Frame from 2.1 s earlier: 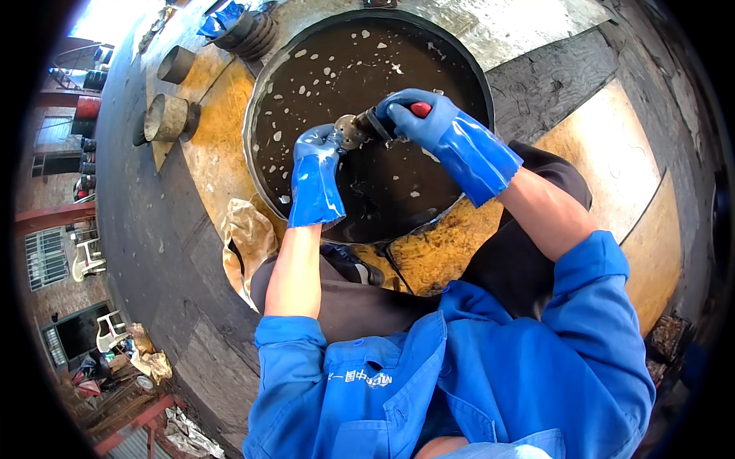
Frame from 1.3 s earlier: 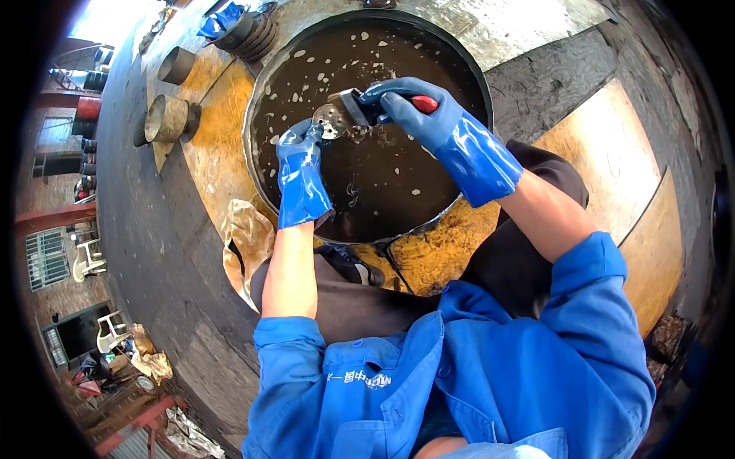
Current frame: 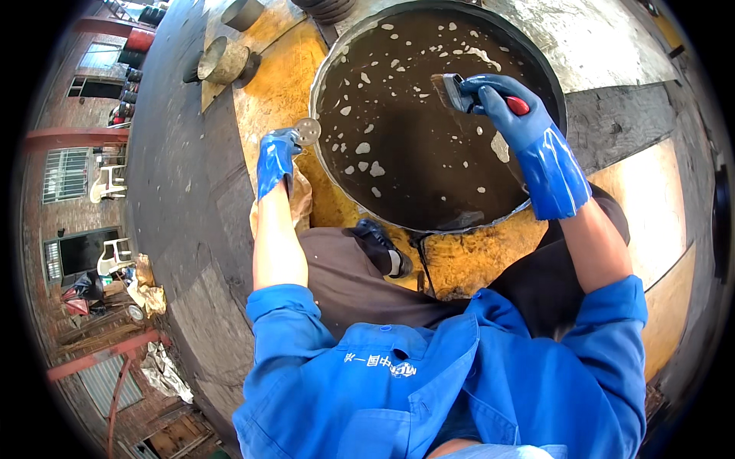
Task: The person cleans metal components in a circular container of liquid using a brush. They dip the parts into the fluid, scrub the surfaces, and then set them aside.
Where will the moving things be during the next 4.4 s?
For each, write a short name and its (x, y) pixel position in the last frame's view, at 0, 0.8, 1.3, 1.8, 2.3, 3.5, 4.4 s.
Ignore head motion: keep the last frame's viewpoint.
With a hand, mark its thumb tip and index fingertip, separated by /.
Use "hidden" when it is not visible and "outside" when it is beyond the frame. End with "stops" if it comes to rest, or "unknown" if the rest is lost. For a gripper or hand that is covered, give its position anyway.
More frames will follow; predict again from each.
red-handled brush: (475, 95) (475, 101) (481, 96) (507, 79) (521, 75) (519, 86) (499, 92)
round perforated metal disc: (305, 131) (237, 176) hidden hidden hidden hidden hidden
left hand: (295, 129)/(297, 128) (228, 180)/(229, 178) (244, 155)/(239, 148) (480, 160)/(479, 114) (469, 163)/(474, 131) (474, 157)/(473, 147) (457, 120)/(452, 122)
right hand: (483, 92)/(473, 84) (490, 94)/(477, 87) (492, 89)/(481, 82) (508, 68)/(500, 63) (522, 64)/(515, 58) (517, 75)/(511, 70) (505, 77)/(500, 75)

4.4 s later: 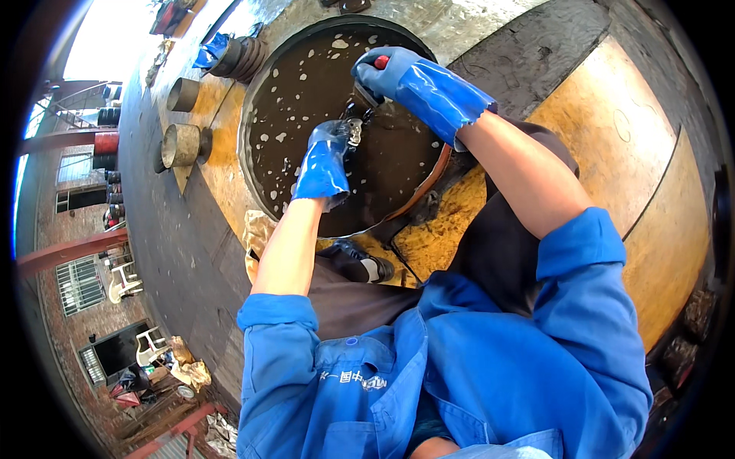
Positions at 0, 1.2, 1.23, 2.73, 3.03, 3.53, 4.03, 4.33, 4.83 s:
red-handled brush: (370, 83) (335, 141) (335, 142) (335, 133) (354, 150) (357, 121) (359, 117) (341, 133) (337, 119)
round perforated metal disc: (353, 132) (321, 154) (322, 153) (325, 144) (332, 145) (344, 139) (332, 137) (326, 132) (328, 138)
left hand: (359, 122)/(361, 126) (326, 158)/(333, 154) (326, 159)/(334, 154) (328, 159)/(334, 148) (331, 152)/(338, 140) (340, 146)/(345, 142) (321, 144)/(322, 141) (320, 141)/(322, 135) (326, 143)/(329, 139)
right hand: (365, 68)/(367, 67) (334, 128)/(329, 132) (334, 130)/(329, 136) (335, 118)/(328, 120) (349, 144)/(347, 148) (351, 108)/(348, 114) (351, 101)/(349, 104) (342, 122)/(338, 124) (338, 113)/(331, 113)

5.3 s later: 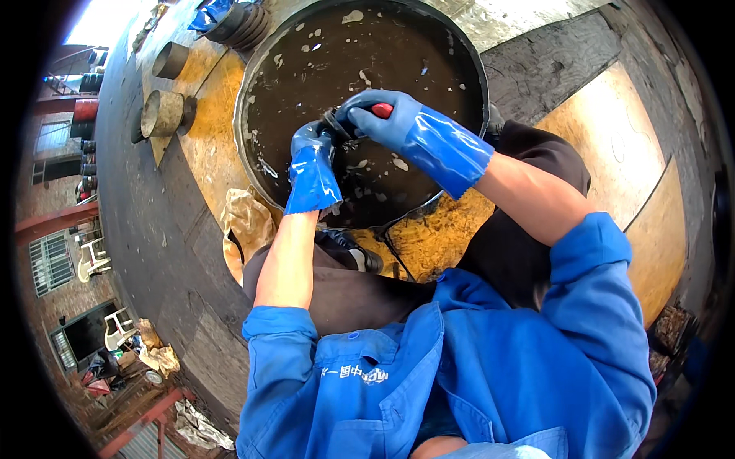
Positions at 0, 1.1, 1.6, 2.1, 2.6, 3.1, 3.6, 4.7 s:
red-handled brush: (350, 118) (361, 99) (371, 96) (368, 99) (364, 99) (369, 88) (365, 102) (375, 110)
round perforated metal disc: (328, 126) (328, 118) (323, 109) (335, 93) (340, 102) (331, 122) (335, 126) (345, 121)
left hand: (337, 126)/(342, 122) (321, 125)/(320, 119) (312, 118)/(315, 113) (316, 108)/(319, 94) (313, 101)/(338, 114) (316, 129)/(325, 126) (328, 134)/(333, 135) (340, 134)/(348, 138)
right hand: (353, 114)/(346, 112) (363, 92)/(353, 88) (368, 88)/(362, 89) (359, 93)/(358, 87) (358, 111)/(356, 100) (366, 97)/(355, 88) (362, 93)/(358, 92) (376, 95)/(368, 98)

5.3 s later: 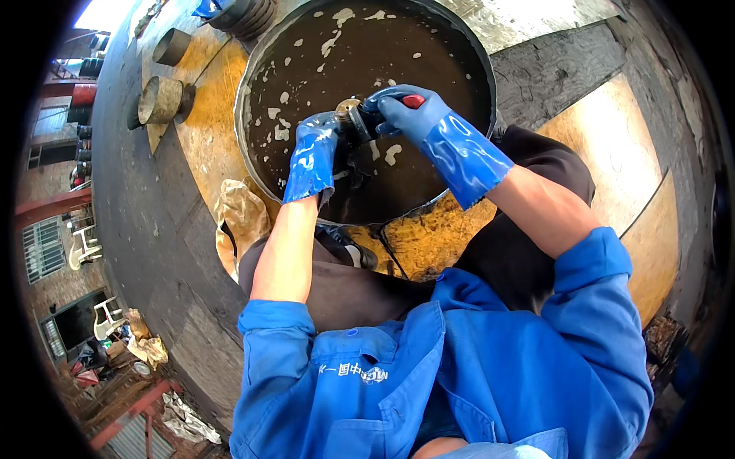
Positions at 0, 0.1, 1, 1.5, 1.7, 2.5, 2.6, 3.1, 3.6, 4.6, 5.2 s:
red-handled brush: (377, 115) (378, 111) (378, 88) (374, 91) (378, 94) (387, 73) (399, 66) (386, 84) (388, 85) (390, 93) (405, 66)
round perforated metal disc: (349, 114) (348, 117) (332, 109) (345, 91) (356, 97) (280, 116) (272, 114) (232, 151) (234, 143) (199, 247) hidden
left hand: (342, 121)/(347, 121) (334, 121)/(339, 122) (320, 117)/(323, 112) (327, 102)/(329, 91) (340, 107)/(342, 91) (270, 119)/(265, 115) (264, 120)/(261, 117) (222, 152)/(226, 152) (233, 154)/(235, 151) (177, 240)/(177, 236) (372, 141)/(347, 105)
right hand: (381, 102)/(372, 101) (383, 100)/(376, 100) (381, 75)/(373, 75) (364, 86)/(364, 78) (370, 90)/(369, 83) (387, 76)/(378, 71) (398, 69)/(390, 64) (391, 81)/(382, 75) (392, 83)/(383, 77) (395, 89)/(386, 83) (400, 61)/(393, 58)

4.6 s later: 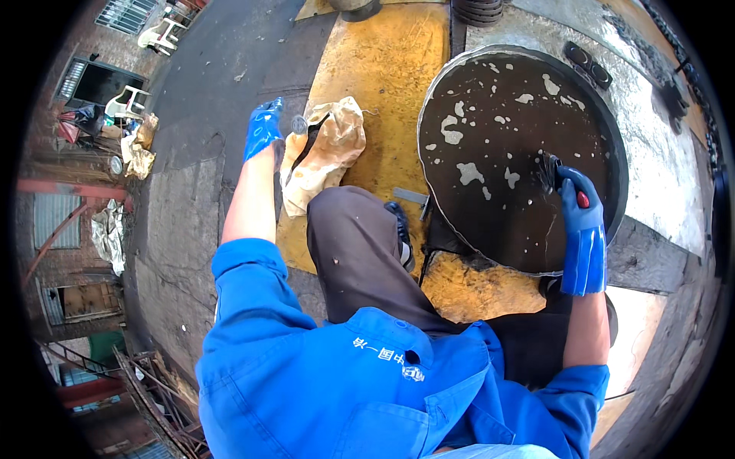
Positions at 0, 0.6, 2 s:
red-handled brush: (562, 180) (586, 176) (612, 187)
left hand: (289, 99)/(289, 97) (518, 194)/(526, 154) (530, 208)/(537, 181)
right hand: (568, 182)/(565, 172) (588, 171)/(584, 163) (611, 182)/(611, 176)

